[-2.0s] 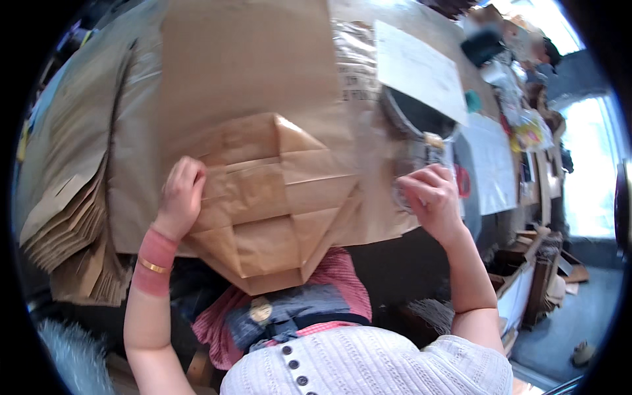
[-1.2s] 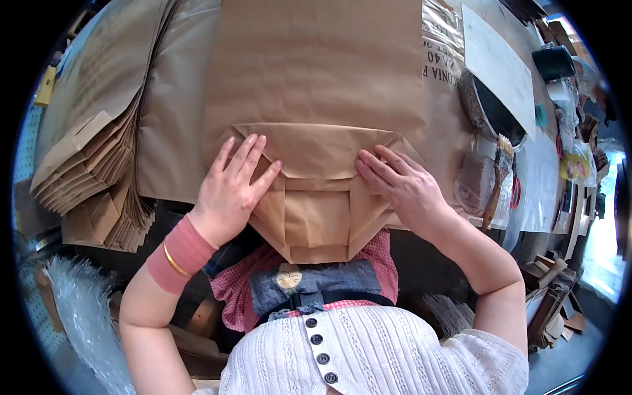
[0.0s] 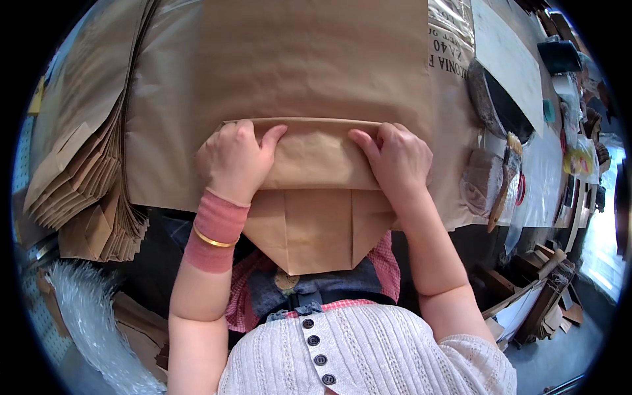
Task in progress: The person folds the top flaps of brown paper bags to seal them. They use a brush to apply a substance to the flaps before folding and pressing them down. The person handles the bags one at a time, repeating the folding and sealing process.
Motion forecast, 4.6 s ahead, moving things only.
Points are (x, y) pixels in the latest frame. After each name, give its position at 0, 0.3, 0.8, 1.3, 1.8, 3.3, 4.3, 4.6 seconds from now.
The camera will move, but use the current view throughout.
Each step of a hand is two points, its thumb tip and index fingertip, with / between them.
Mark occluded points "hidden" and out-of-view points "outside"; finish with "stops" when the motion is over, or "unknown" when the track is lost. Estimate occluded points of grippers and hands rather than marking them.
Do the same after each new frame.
brown paper bag: (316, 94) (320, 77) (314, 75) hidden (65, 113) (65, 99) stops
brown paper bag: hidden hidden hidden (314, 40) (314, 40) (314, 90) (324, 70) (319, 63)
left hand: (278, 129)/(248, 134) (282, 171)/(278, 142) (280, 183)/(259, 130) (90, 81)/(88, 72) (68, 168)/(73, 151) (260, 193)/(229, 131) (252, 133)/(249, 100) (243, 125)/(255, 103)
right hand: (356, 136)/(380, 144) (347, 167)/(361, 140) (383, 167)/(411, 116) (387, 165)/(382, 137) (351, 173)/(336, 156) (352, 202)/(392, 136) (302, 166)/(302, 157) (257, 130)/(275, 128)

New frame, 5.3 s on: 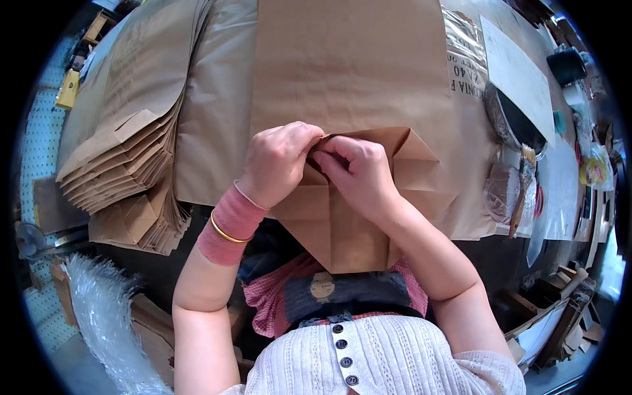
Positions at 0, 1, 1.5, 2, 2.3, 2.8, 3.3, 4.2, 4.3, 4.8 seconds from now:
brown paper bag: (351, 99) (346, 105) (344, 109) (344, 111) (343, 110) (337, 109) (334, 110) stops
left hand: (310, 139)/(317, 134) (314, 150)/(318, 141) (312, 153)/(318, 141) (312, 155)/(319, 143) (315, 153)/(320, 143) (316, 157)/(321, 144) (316, 160)/(321, 152) (317, 156)/(318, 152) unknown
right hand: (321, 155)/(321, 150) (367, 173)/(358, 154) (365, 162)/(356, 142) (360, 158)/(354, 138) (357, 156)/(355, 140) (335, 153)/(338, 149) (335, 154)/(336, 155) (336, 164)/(334, 153) (337, 165)/(334, 157) (338, 170)/(334, 160)

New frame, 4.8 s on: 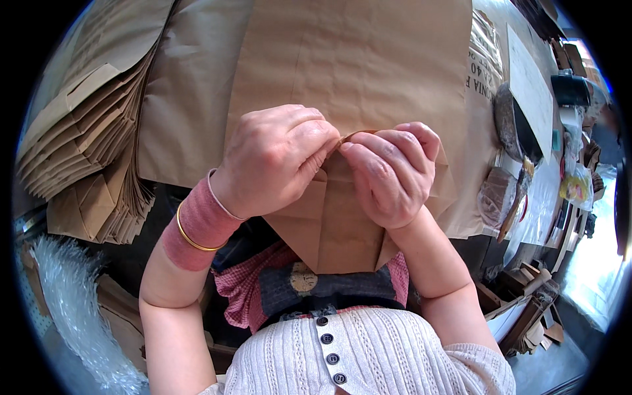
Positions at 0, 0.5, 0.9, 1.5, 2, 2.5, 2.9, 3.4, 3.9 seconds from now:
left hand: (329, 139)/(331, 134) (322, 142)/(329, 137) (311, 142)/(327, 135) (322, 134)/(329, 132) (329, 132)/(329, 132) (328, 127)/(331, 122) (325, 131)/(332, 124) (322, 138)/(326, 135) (322, 131)/(322, 131)
right hand: (351, 158)/(351, 145) (346, 159)/(341, 149) (347, 158)/(342, 154) (350, 162)/(345, 160) (352, 164)/(351, 153) (336, 136)/(366, 132) (345, 136)/(357, 138) (347, 156)/(351, 146) (346, 167)/(346, 164)

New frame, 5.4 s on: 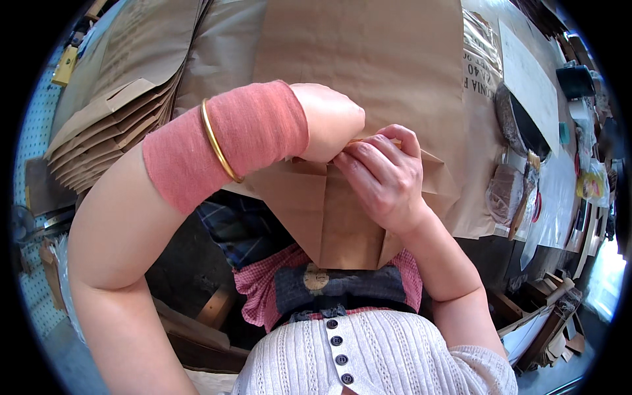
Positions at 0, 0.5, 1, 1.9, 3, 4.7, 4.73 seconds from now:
brown paper bag: (360, 94) (355, 93) (352, 89) (347, 82) (353, 101) stops
left hand: (321, 148)/(314, 145) (313, 134)/(302, 133) (315, 135)/(308, 132) (315, 125)/(313, 124) (327, 135)/(326, 126) (313, 123)/(315, 124) (313, 123)/(315, 124)
right hand: (347, 164)/(346, 159) (343, 171)/(343, 166) (338, 171)/(337, 164) (337, 156)/(342, 156) (348, 174)/(350, 163) (335, 184)/(333, 165) (334, 184)/(332, 166)

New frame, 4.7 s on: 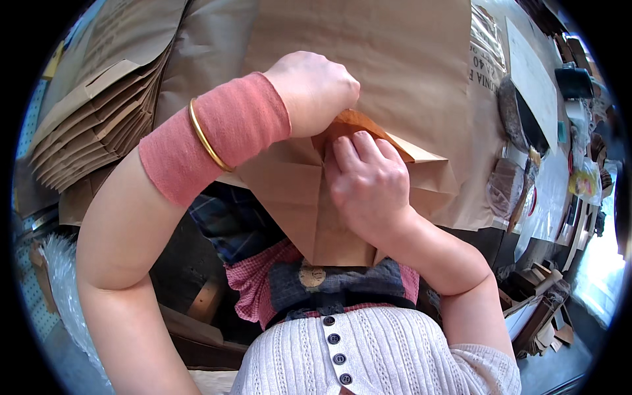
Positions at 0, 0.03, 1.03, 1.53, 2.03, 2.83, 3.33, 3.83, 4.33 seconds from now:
brown paper bag: (360, 84) (361, 84) (360, 68) (361, 72) (358, 76) (360, 77) (358, 77) (358, 83) (370, 85)
left hand: (317, 108)/(318, 109) (316, 108)/(318, 109) (318, 117)/(317, 114) (315, 110)/(317, 114) (310, 107)/(314, 109) (317, 112)/(321, 112) (313, 112)/(315, 110) (315, 135)/(306, 130) (311, 128)/(308, 127)
right hand: (339, 174)/(337, 154) (338, 174)/(336, 155) (343, 164)/(343, 151) (336, 170)/(341, 168) (332, 181)/(338, 176) (337, 178)/(336, 160) (339, 177)/(333, 154) (335, 187)/(333, 159) (327, 186)/(329, 171)

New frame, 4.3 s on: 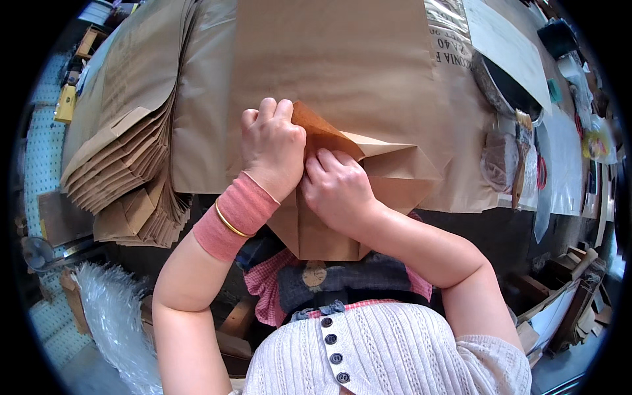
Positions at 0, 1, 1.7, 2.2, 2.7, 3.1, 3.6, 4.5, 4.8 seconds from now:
brown paper bag: (334, 91) (329, 84) (320, 83) (322, 88) (324, 86) (325, 92) (329, 89) (340, 70) (338, 78)
left hand: (292, 138)/(291, 138) (287, 130)/(291, 123) (294, 129)/(296, 132) (296, 130)/(295, 131) (295, 127)/(297, 127) (292, 124)/(298, 126) (330, 87)/(323, 87) (300, 167)/(317, 142) (299, 187)/(318, 153)
right hand: (313, 185)/(314, 173) (319, 184)/(318, 171) (316, 175)/(315, 163) (317, 179)/(315, 164) (316, 198)/(318, 184) (318, 201)/(317, 182) (339, 212)/(339, 157) (438, 147)/(423, 121) (413, 174)/(417, 158)

